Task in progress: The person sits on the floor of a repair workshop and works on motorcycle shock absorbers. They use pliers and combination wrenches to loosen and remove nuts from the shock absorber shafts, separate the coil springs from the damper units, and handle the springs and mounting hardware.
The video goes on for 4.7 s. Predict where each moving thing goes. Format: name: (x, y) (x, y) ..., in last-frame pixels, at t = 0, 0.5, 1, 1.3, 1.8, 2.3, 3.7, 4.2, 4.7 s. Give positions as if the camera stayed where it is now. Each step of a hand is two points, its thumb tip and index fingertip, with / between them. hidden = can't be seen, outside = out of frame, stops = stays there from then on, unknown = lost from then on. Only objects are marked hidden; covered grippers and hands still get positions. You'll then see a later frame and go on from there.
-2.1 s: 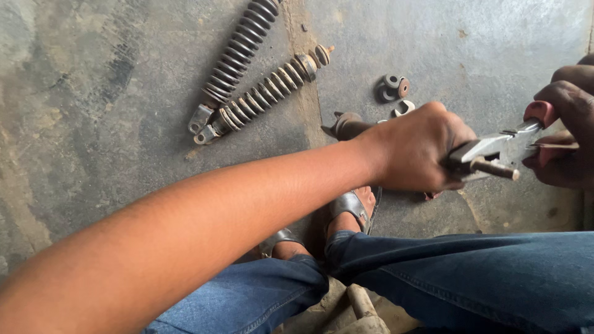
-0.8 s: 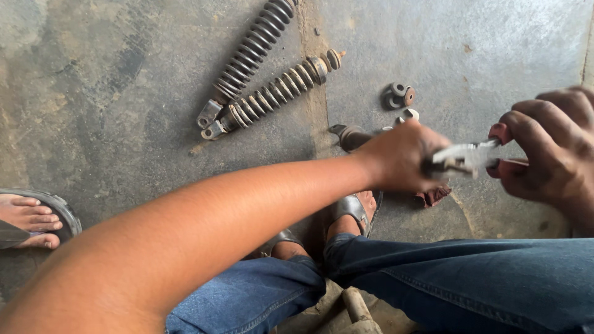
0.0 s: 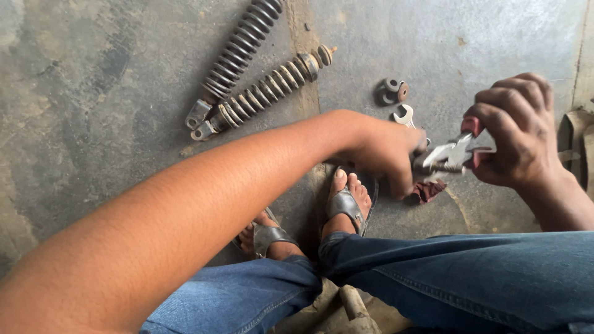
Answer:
red-handled pliers: (469, 150) (450, 144) (472, 132) (468, 137) (487, 165) (452, 140) (431, 133) (461, 136) (453, 133)
springless shock absorber damper: (394, 160) (377, 181) (383, 122) (377, 123) (387, 189) (358, 121) (340, 120) (365, 130) (376, 150)
left hand: (398, 194)/(405, 180) (391, 225)/(397, 205) (440, 137)/(427, 124) (412, 131)/(394, 131) (409, 216)/(393, 207) (394, 109)/(376, 132) (372, 123)/(355, 117) (397, 121)/(406, 129) (419, 127)/(421, 143)
right hand: (466, 133)/(475, 116) (434, 147)/(434, 113) (478, 139)/(487, 122) (472, 143)/(479, 125) (473, 143)/(477, 126) (449, 167)/(458, 113) (434, 171)/(436, 115) (473, 146)/(466, 134) (446, 148)/(432, 113)

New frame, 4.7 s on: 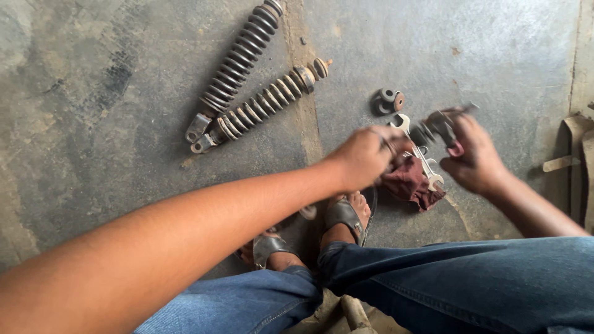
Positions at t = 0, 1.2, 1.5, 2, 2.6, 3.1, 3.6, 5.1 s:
red-handled pliers: (451, 141) (418, 158) (398, 156) (404, 151) (404, 158) (408, 151) (408, 149) (423, 170)
springless shock absorber damper: (373, 160) (345, 188) (326, 147) (326, 152) (324, 149) (326, 145) (331, 152) (337, 185)
left hand: (415, 136)/(418, 152) (392, 158)/(379, 183) (356, 140)/(352, 135) (349, 149)/(347, 141) (341, 140)/(348, 138) (343, 136)/(344, 137) (346, 141)/(351, 140) (379, 174)/(370, 189)
right hand: (444, 155)/(429, 121) (409, 167)/(394, 137) (390, 185)/(384, 162) (396, 181)/(409, 142) (391, 185)/(408, 149) (398, 180)/(415, 153) (413, 177)/(412, 137) (414, 179)/(412, 150)

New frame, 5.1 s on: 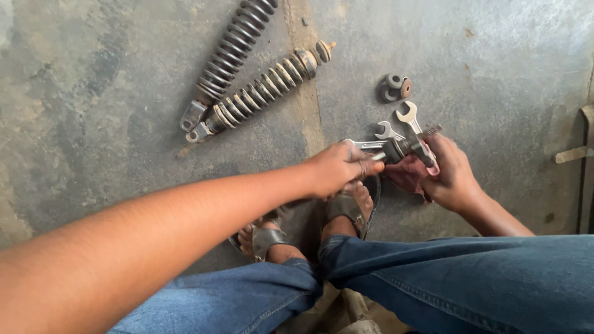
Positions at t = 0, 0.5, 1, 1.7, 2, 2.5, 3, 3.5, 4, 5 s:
red-handled pliers: (429, 161) (430, 165) (444, 165) (424, 158) (428, 158) (456, 148) (457, 155) (541, 107) (421, 151) (428, 151)
springless shock absorber damper: (339, 176) (340, 163) (363, 171) (354, 149) (360, 144) (354, 136) (355, 141) (365, 122) (339, 137) (332, 153)
left hand: (383, 165)/(373, 181) (381, 162)/(374, 167) (413, 161)/(402, 163) (392, 150)/(386, 120) (393, 148)/(391, 115) (369, 148)/(373, 121) (379, 158)/(381, 134) (393, 124)/(392, 117) (365, 141)/(351, 129) (383, 153)/(369, 160)
right hand: (419, 170)/(418, 140) (414, 169)/(418, 153) (426, 169)/(431, 147) (421, 176)/(424, 150) (425, 185)/(423, 148) (446, 173)/(451, 139) (451, 176)/(456, 137) (506, 144)/(521, 89) (425, 190)/(410, 156) (425, 180)/(412, 148)

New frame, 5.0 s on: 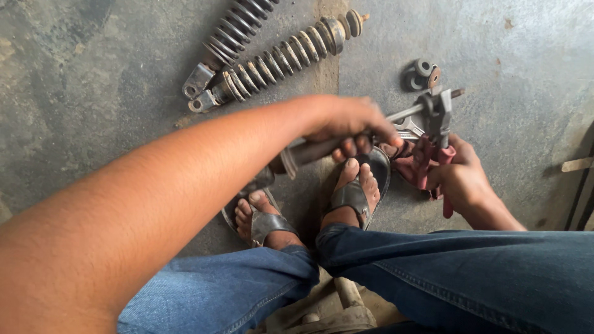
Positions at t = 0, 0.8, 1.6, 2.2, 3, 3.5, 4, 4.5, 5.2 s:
red-handled pliers: (439, 147) (435, 161) outside outside outside outside outside outside outside
springless shock absorber damper: (343, 139) (346, 136) (381, 184) (220, 225) outside outside (230, 168) (272, 150) (250, 39)
left hand: (400, 145)/(382, 150) (387, 153)/(377, 132) (538, 177)/(429, 185) unknown
right hand: (432, 176)/(423, 141) (432, 204)/(413, 166) outside outside unknown

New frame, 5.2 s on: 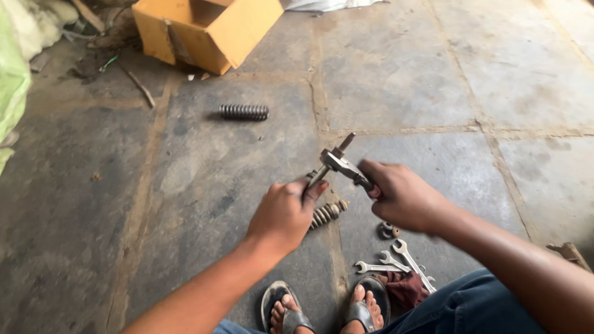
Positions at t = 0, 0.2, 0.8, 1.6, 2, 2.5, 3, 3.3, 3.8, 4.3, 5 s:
red-handled pliers: (366, 182) (371, 188) (372, 183) (355, 184) (360, 174) (370, 174) (378, 171) (388, 176) (393, 177) (396, 208) (479, 170)
springless shock absorber damper: (297, 199) (295, 205) (294, 227) (270, 202) (285, 205) (282, 198) (297, 207) (308, 225) (309, 228) (269, 200) (230, 193)
left hand: (325, 188)/(318, 203) (323, 194)/(313, 220) (327, 197)/(309, 230) (303, 184)/(292, 195) (318, 193)/(311, 206) (326, 185)/(298, 180) (331, 197)/(327, 202) (329, 208)/(316, 243) (339, 213)/(331, 240) (297, 210)/(287, 200) (251, 193)/(243, 186)
right hand: (378, 197)/(361, 176) (386, 207)/(371, 194) (384, 193)/(358, 172) (369, 206)/(360, 189) (374, 186)/(345, 161) (381, 194)/(371, 170) (394, 183)/(365, 159) (402, 190)/(371, 172) (403, 190)/(366, 171) (404, 217)/(394, 203) (450, 177)/(434, 167)

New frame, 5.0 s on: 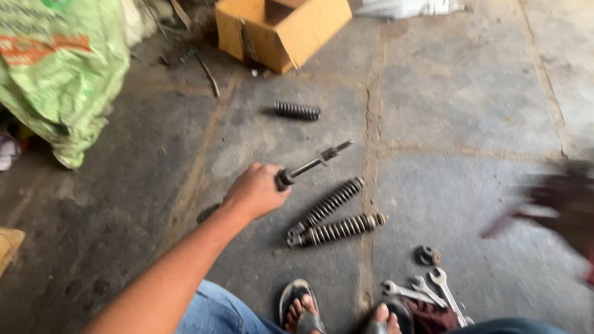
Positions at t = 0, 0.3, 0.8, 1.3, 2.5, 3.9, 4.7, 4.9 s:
red-handled pliers: (552, 209) (542, 154) (469, 170) (468, 158) (392, 214) (368, 220) stops
springless shock absorber damper: (269, 185) (306, 174) (363, 160) (321, 151) (301, 104) (258, 127) stops
left hand: (288, 188)/(283, 181) (326, 177)/(322, 168) (385, 153)/(374, 166) (318, 156)/(321, 157) (301, 101)/(283, 68) (245, 90)/(249, 103) (242, 94)/(248, 103) (242, 95)/(247, 104)
right hand: (512, 211)/(494, 196) (523, 159)/(514, 150) (469, 199)/(461, 189) (470, 192)/(451, 167) (411, 230)/(408, 225) (384, 247)/(362, 209) (394, 242)/(372, 207) (391, 239)/(372, 208)

